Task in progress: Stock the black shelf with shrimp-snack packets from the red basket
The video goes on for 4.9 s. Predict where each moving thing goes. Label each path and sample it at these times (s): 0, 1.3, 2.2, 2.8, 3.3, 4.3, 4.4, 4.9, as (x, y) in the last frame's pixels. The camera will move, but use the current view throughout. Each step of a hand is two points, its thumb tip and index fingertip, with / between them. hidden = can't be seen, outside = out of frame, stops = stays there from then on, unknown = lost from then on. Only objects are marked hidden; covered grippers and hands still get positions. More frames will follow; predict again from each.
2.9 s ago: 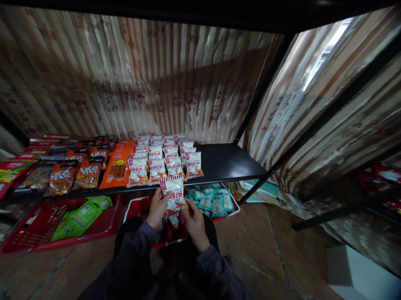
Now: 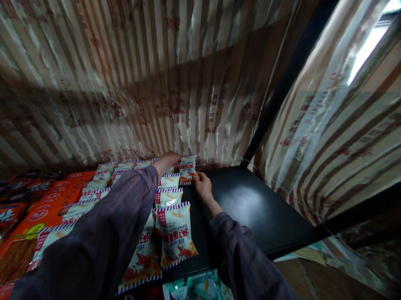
white shrimp-snack packet with striped edges: (176, 234) (176, 234) (177, 226) (178, 222) stops
left hand: (184, 160)/(185, 159) (170, 166)/(172, 167) (170, 247)/(155, 215) (174, 240)/(156, 209) (170, 245)/(155, 211) (170, 250)/(155, 215) (170, 251)/(155, 216) (168, 257)/(155, 218)

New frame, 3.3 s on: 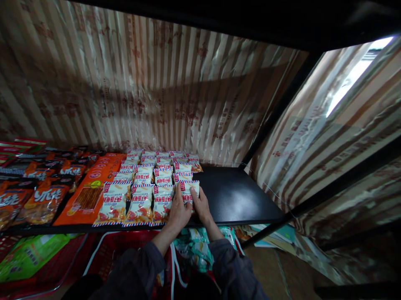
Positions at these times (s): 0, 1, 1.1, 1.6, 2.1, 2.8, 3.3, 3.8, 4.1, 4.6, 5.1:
left hand: (188, 203)/(179, 183) (188, 206)/(178, 186) (188, 207)/(178, 186) (187, 208)/(178, 187) (187, 208)/(179, 188) (186, 209)/(179, 190) (181, 217)/(182, 199) (183, 229)/(184, 211) (182, 230)/(183, 210) (171, 231)/(176, 214) (142, 215)/(140, 201)
right hand: (193, 189)/(191, 186) (193, 189)/(190, 189) (193, 189)/(190, 189) (193, 190)/(191, 190) (193, 190)/(192, 192) (194, 190)/(192, 192) (193, 191)/(194, 188) (195, 195)/(197, 191) (194, 196)/(198, 191) (186, 211)/(193, 196) (158, 209)/(160, 196)

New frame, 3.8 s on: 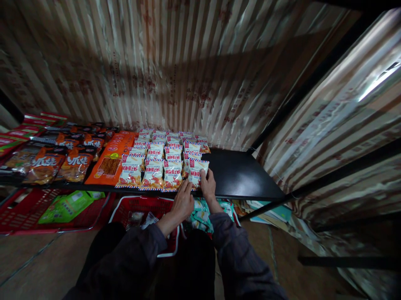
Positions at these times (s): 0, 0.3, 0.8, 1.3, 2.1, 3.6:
left hand: (190, 196)/(192, 183) (190, 197)/(191, 183) (180, 197)/(185, 184) (156, 183)/(154, 172) (157, 180)/(156, 168) (151, 207)/(158, 196)
right hand: (203, 171)/(204, 169) (202, 172)/(206, 168) (195, 182)/(202, 170) (169, 180)/(171, 169) (169, 176)/(173, 165) (159, 213)/(156, 197)

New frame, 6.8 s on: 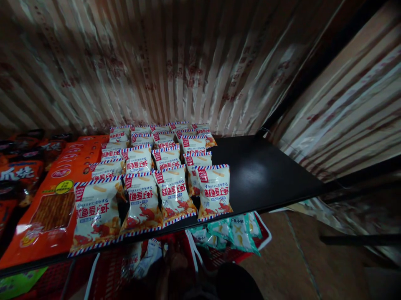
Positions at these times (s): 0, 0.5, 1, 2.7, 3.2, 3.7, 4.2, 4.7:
white shrimp-snack packet with striped edges: hidden hidden (154, 257) (163, 266) (166, 261) (166, 262) (163, 267) (171, 264)

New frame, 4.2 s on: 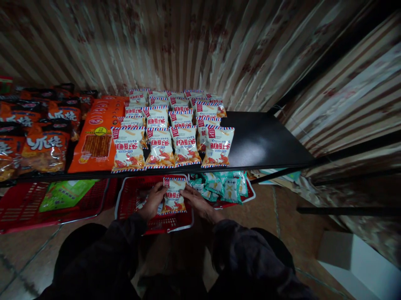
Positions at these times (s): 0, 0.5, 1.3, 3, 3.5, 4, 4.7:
left hand: (171, 186)/(169, 185) (176, 192)/(175, 189) (170, 186)/(168, 186) (176, 192)/(179, 190) (172, 185)/(173, 186) (164, 181)/(164, 187) (158, 180)/(159, 182)
right hand: (182, 191)/(179, 187) (185, 183)/(183, 185) (178, 201)/(178, 191) (184, 183)/(182, 184) (184, 185)/(185, 187) (182, 187)/(180, 189) (181, 199)/(185, 198)

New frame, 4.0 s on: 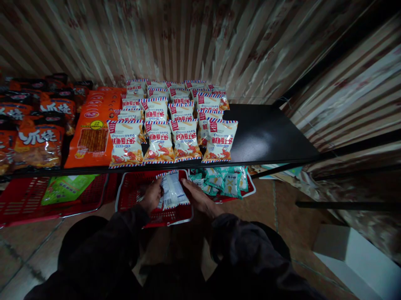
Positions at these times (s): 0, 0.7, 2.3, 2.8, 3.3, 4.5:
white shrimp-snack packet with striped edges: (172, 190) (170, 186) (173, 186) (172, 188) (179, 187) (190, 225)
right hand: (182, 182)/(180, 184) (181, 194)/(185, 193) (185, 192)/(187, 183) (182, 198)/(178, 181) (182, 190)/(179, 184) (201, 236)/(193, 216)

